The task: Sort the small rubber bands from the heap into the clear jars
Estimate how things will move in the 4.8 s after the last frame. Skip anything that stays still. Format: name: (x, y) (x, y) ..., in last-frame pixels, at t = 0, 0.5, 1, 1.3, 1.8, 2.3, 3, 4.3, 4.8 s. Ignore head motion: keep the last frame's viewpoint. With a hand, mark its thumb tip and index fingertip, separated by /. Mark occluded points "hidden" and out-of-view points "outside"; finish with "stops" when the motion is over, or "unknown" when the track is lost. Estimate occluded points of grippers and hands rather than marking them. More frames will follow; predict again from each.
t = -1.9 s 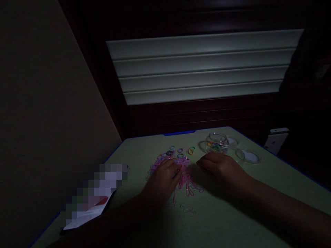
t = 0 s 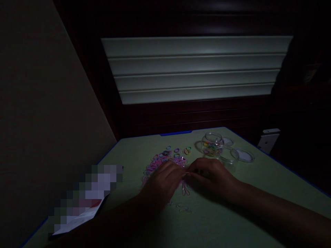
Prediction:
pink rubber band: (185, 172) (194, 157) (202, 143) (213, 131) (216, 134) (217, 137) hidden hidden hidden
left hand: (183, 178)/(188, 175) (183, 178)/(188, 175) (182, 178)/(187, 175) (182, 178)/(187, 176) (182, 178)/(187, 177) (182, 178)/(186, 176) (169, 159)/(171, 159) (154, 191)/(152, 197) (166, 177)/(168, 182)
right hand: (191, 177)/(187, 176) (195, 178)/(193, 177) (211, 151)/(204, 147) (221, 135)/(218, 135) (224, 136)/(220, 134) (224, 135)/(220, 134) (209, 153)/(202, 152) (202, 168)/(195, 167) (202, 167)/(195, 166)

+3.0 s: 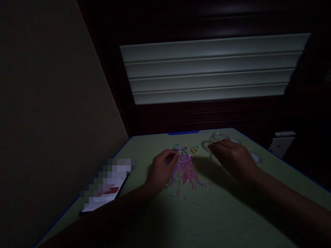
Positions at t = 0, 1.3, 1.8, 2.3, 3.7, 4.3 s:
yellow rubber band: hidden hidden (177, 172) (185, 169) hidden hidden
left hand: (178, 155)/(179, 155) (163, 183)/(162, 188) (175, 170)/(177, 176) (182, 167)/(185, 169) (187, 175)/(191, 173) (188, 175)/(192, 174)
right hand: (216, 151)/(209, 150) (209, 165)/(202, 164) (209, 164)/(202, 163) (208, 164)/(201, 164) (198, 176)/(192, 175) (199, 175)/(196, 173)

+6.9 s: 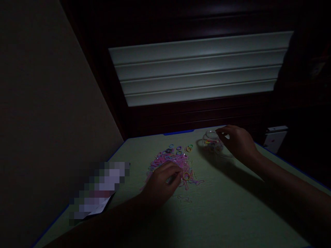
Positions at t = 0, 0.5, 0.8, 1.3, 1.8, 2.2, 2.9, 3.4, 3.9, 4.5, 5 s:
yellow rubber band: (186, 176) (186, 176) (186, 176) (187, 176) (187, 175) (186, 172) (185, 172) (185, 172) (186, 175) (188, 165) (212, 128)
left hand: (181, 174)/(184, 175) (181, 176)/(185, 177) (184, 179)/(188, 178) (185, 179)/(190, 177) (185, 179)/(190, 177) (183, 176)/(188, 174) (181, 175)/(188, 172) (182, 176)/(186, 173) stops
right hand: (220, 134)/(216, 133) (203, 154)/(199, 154) (201, 160)/(200, 162) (201, 161)/(199, 164) (200, 162)/(199, 163) (199, 163)/(198, 164) (197, 169)/(194, 169) (193, 177)/(186, 174) (192, 179)/(186, 176) (195, 172)/(193, 171) (218, 133)/(215, 132)

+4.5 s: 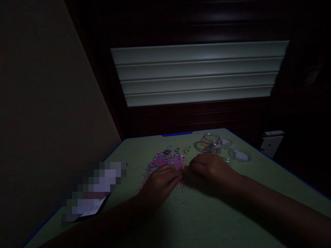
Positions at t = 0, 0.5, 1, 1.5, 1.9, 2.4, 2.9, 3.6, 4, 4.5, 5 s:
yellow rubber band: (186, 167) (211, 131) (213, 134) hidden hidden hidden hidden hidden hidden hidden hidden
dark rubber band: hidden hidden hidden hidden hidden hidden hidden (174, 146) (183, 159) (186, 163) (185, 166)
left hand: (180, 179)/(184, 177) (179, 179)/(184, 177) (179, 179)/(184, 177) (179, 178)/(183, 178) (176, 175)/(181, 175) (168, 157)/(170, 157) (167, 153)/(166, 155) (173, 147)/(174, 147) (178, 165)/(180, 161) (182, 169)/(186, 166) (183, 171)/(186, 170)
right hand: (192, 174)/(190, 173) (216, 136)/(213, 135) (218, 137)/(215, 136) (210, 143)/(207, 142) (191, 175)/(192, 176) (194, 172)/(195, 173) (195, 172)/(196, 173) (198, 167)/(198, 168) (196, 162)/(190, 160) (192, 169)/(185, 167) (192, 170)/(188, 170)

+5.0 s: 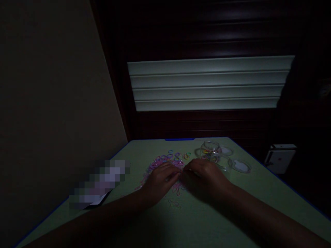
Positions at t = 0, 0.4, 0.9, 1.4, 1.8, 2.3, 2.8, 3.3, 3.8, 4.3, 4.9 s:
dark rubber band: (182, 170) (184, 169) (208, 138) (212, 141) hidden hidden hidden hidden hidden hidden hidden
black rubber band: hidden hidden hidden hidden hidden hidden hidden hidden hidden (175, 153) (182, 165)
left hand: (179, 175)/(182, 174) (179, 176)/(184, 173) (178, 175)/(184, 173) (178, 175)/(183, 174) (178, 175)/(182, 174) (173, 168)/(177, 167) (167, 155)/(168, 156) (171, 158)/(169, 157) (172, 154)/(170, 151) (175, 153)/(176, 154) (181, 167)/(184, 167)
right hand: (187, 175)/(184, 174) (188, 178)/(186, 174) (214, 143)/(210, 141) (218, 143)/(214, 142) (213, 146)/(210, 143) (194, 168)/(194, 170) (195, 173)/(194, 174) (195, 173)/(195, 175) (194, 174)/(195, 175) (195, 169)/(194, 171) (188, 169)/(186, 165)

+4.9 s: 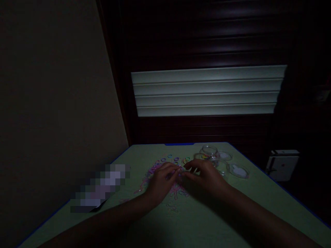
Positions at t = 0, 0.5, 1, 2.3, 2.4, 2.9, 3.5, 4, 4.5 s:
black rubber band: (180, 169) (183, 171) (184, 171) (212, 146) (211, 146) hidden hidden hidden hidden
right hand: (185, 173)/(184, 169) (188, 173)/(184, 173) (191, 171)/(188, 173) (216, 145)/(213, 144) (216, 145)/(212, 145) (204, 154)/(200, 152) (196, 171)/(195, 175) (194, 176)/(192, 178) (194, 172)/(193, 176)

